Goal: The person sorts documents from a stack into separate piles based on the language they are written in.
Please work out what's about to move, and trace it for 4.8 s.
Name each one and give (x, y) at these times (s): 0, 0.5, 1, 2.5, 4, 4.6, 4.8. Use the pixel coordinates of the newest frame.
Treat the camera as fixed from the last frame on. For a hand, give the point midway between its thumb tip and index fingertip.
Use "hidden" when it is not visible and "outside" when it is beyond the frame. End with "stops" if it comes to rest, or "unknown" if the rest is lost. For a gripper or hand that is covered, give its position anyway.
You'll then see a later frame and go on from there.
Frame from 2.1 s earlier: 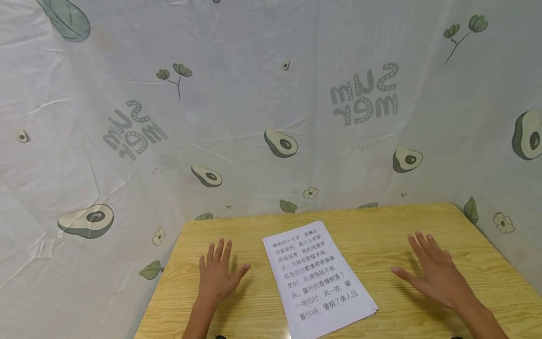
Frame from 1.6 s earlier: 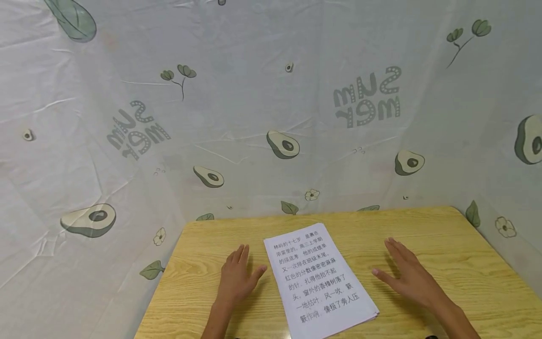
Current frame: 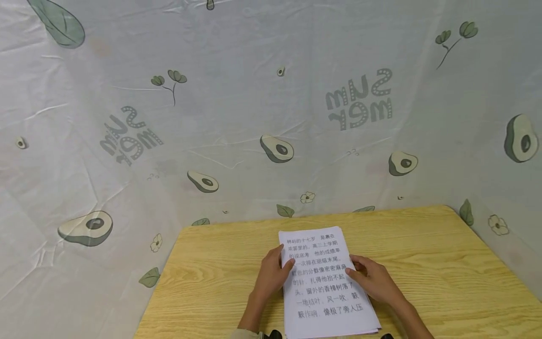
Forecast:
sheet with Chinese text: (323, 279) (322, 270) (322, 270) (319, 268) (309, 261) (286, 265) (278, 267)
left hand: (293, 251) (292, 244) (288, 252) (292, 258) (279, 257) (257, 260) (249, 261)
right hand: (353, 263) (353, 257) (358, 262) (352, 264) (350, 262) (326, 264) (317, 265)

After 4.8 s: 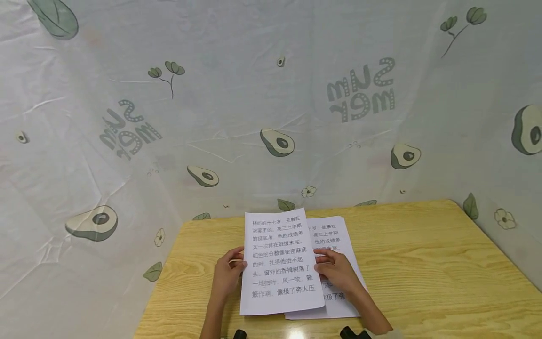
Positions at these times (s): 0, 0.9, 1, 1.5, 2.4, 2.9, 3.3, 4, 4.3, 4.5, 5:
sheet with Chinese text: (279, 261) (250, 266) (249, 266) (246, 269) stops
left hand: (251, 256) (224, 261) (223, 261) (220, 264) (235, 260) (264, 254) (281, 253) (290, 255) stops
right hand: (319, 259) (289, 266) (287, 266) (282, 269) (302, 266) (331, 261) (351, 257) (361, 261) stops

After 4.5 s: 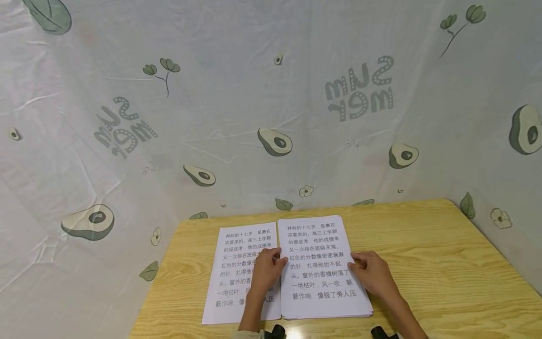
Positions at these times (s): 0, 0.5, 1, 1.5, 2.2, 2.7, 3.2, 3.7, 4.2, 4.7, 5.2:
sheet with Chinese text: (318, 264) (318, 264) (318, 264) (319, 263) (319, 262) (319, 262) (315, 257) (296, 256) (278, 260) (261, 263) (250, 268)
left hand: (289, 254) (289, 254) (289, 254) (289, 253) (293, 252) (293, 251) (284, 248) (265, 249) (248, 252) (233, 257) (222, 259)
right hand: (355, 259) (355, 259) (354, 259) (355, 258) (354, 257) (354, 255) (352, 250) (334, 251) (316, 255) (299, 259) (287, 262)

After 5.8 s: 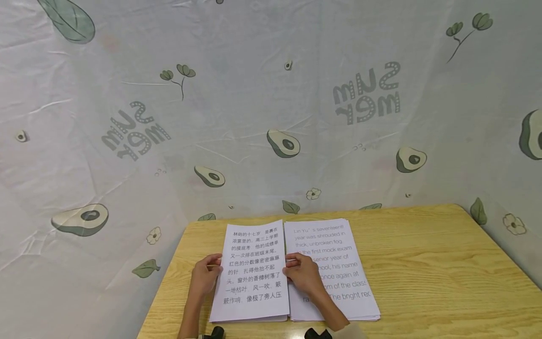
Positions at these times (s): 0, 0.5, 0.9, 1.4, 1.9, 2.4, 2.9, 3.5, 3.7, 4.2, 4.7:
left hand: (226, 261) (225, 259) (226, 257) (246, 254) (264, 254) (283, 251) (289, 250) (292, 252) (293, 254) stops
right hand: (289, 264) (288, 263) (293, 261) (308, 260) (331, 257) (349, 255) (361, 252) (361, 256) stops

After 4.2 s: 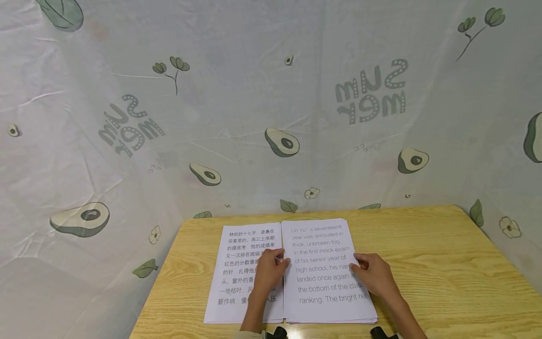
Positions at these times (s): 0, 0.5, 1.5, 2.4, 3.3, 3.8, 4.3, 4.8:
sheet with English text: (322, 267) (321, 266) (321, 264) (325, 260) (360, 264) (381, 263) (398, 265) (410, 268)
left hand: (292, 255) (294, 253) (291, 253) (293, 250) (323, 251) (343, 250) (360, 252) (371, 254)
right hand: (358, 260) (356, 257) (357, 256) (364, 252) (401, 256) (423, 256) (443, 258) (455, 262)

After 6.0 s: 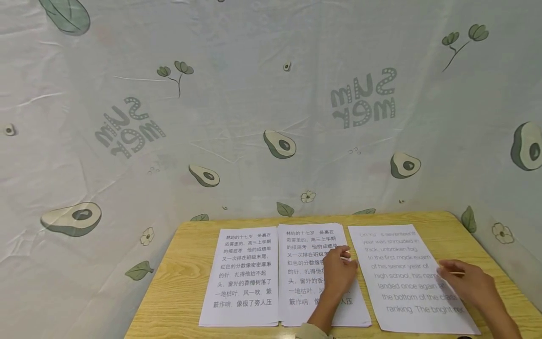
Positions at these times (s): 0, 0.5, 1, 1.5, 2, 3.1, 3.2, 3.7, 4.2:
left hand: (359, 254) (333, 251) (310, 249) (292, 252) (287, 255) (290, 260) stops
right hand: (444, 266) (411, 259) (379, 257) (362, 257) (357, 258) (355, 263) stops

